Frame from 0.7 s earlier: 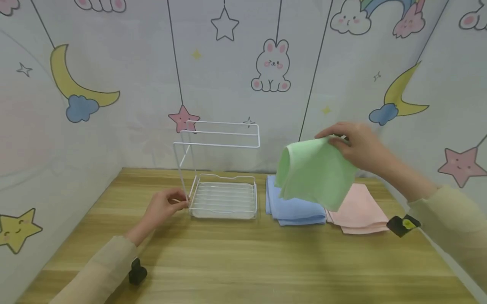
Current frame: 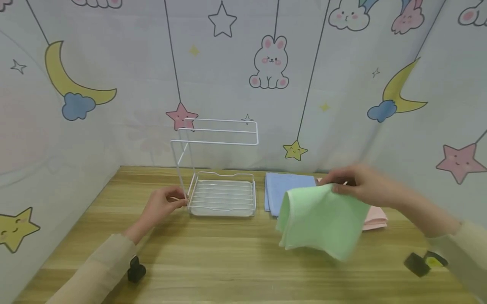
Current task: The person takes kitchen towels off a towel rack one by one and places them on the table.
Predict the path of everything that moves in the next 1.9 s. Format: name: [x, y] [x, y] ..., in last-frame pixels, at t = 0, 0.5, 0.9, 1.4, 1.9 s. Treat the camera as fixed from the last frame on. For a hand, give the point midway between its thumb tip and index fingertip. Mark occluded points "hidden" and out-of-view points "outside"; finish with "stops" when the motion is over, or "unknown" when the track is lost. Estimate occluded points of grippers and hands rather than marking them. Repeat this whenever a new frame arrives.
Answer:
light green towel: [323, 220] [326, 252] [326, 272] [316, 260] [316, 260]
right hand: [318, 188] [319, 219] [320, 232] [305, 220] [297, 220]

